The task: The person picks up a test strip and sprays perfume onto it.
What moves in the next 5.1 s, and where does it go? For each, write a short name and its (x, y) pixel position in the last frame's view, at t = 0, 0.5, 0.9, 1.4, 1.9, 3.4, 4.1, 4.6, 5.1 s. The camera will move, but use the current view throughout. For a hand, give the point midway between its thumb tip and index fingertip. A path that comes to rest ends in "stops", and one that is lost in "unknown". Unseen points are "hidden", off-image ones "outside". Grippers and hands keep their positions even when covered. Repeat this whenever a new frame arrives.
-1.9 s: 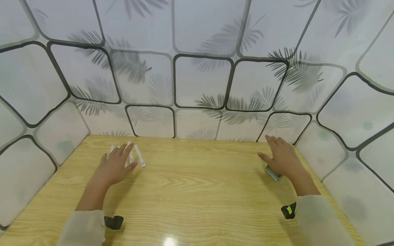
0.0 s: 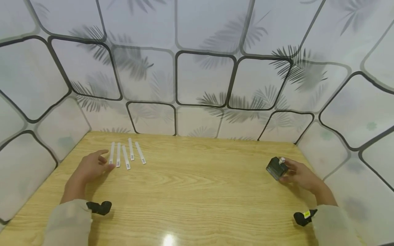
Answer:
dark glass perfume bottle: (276, 168) (277, 168) (277, 168) (276, 167) (275, 169) (257, 158) (241, 157) (233, 154) (227, 152)
white paper test strip: (112, 154) (112, 153) (111, 153) (111, 153) (112, 153) (128, 141) (159, 146) (177, 146) (195, 144)
left hand: (112, 158) (110, 157) (107, 158) (107, 158) (107, 158) (125, 150) (152, 152) (171, 151) (185, 152)
right hand: (279, 168) (276, 169) (276, 167) (276, 168) (273, 169) (255, 152) (238, 152) (229, 150) (223, 148)

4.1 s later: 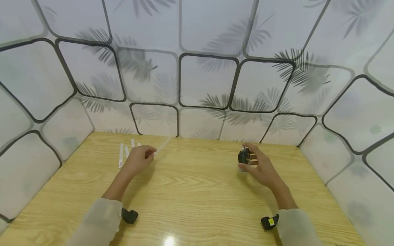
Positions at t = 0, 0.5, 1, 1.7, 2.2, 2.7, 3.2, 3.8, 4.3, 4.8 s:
dark glass perfume bottle: (244, 159) (235, 155) (229, 154) stops
white paper test strip: (162, 146) (180, 146) (197, 145) (206, 147) stops
left hand: (155, 153) (173, 152) (187, 153) (196, 155) stops
right hand: (241, 154) (231, 152) (225, 150) (222, 150) stops

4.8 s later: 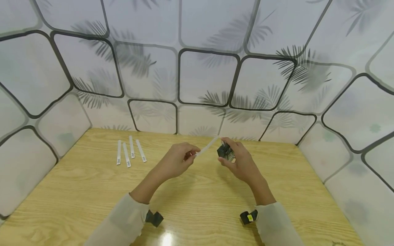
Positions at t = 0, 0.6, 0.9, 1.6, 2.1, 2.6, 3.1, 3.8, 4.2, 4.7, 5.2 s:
white paper test strip: (207, 147) (207, 146) (205, 144) (191, 143) (179, 145) (175, 149) (175, 151) stops
left hand: (198, 154) (197, 154) (195, 152) (185, 150) (176, 151) (172, 155) (173, 156) (167, 147) (151, 142) (132, 146) (121, 155)

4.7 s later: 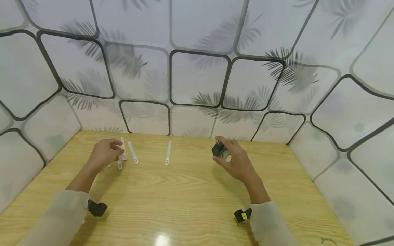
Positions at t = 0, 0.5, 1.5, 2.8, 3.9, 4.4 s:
white paper test strip: (110, 165) (110, 165) (110, 151) (108, 146) (148, 144) (175, 145)
left hand: (124, 148) (112, 157) (103, 159) (102, 152) (143, 151) (167, 153)

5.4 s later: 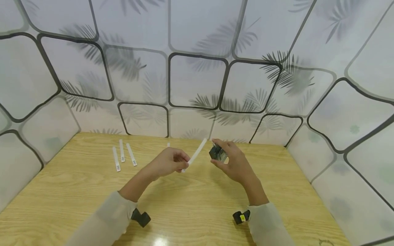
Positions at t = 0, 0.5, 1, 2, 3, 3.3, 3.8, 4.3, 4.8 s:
white paper test strip: (196, 154) (198, 156) (197, 156) (196, 157) (197, 156) (196, 156) (196, 156) (195, 156) (188, 156)

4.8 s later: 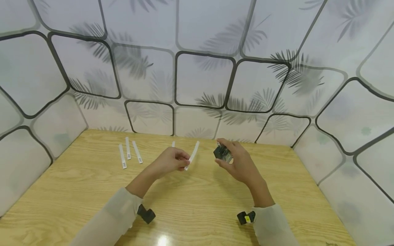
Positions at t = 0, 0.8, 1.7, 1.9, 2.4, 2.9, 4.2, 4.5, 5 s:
white paper test strip: (193, 154) (180, 154) stops
white paper test strip: (122, 156) (122, 156) (122, 156) (122, 156) (122, 156) (122, 156) (122, 156) (125, 147) (125, 153)
left hand: (190, 161) (178, 159) (177, 159) (176, 158) (174, 154) (167, 149) (128, 157) (127, 159) (120, 159)

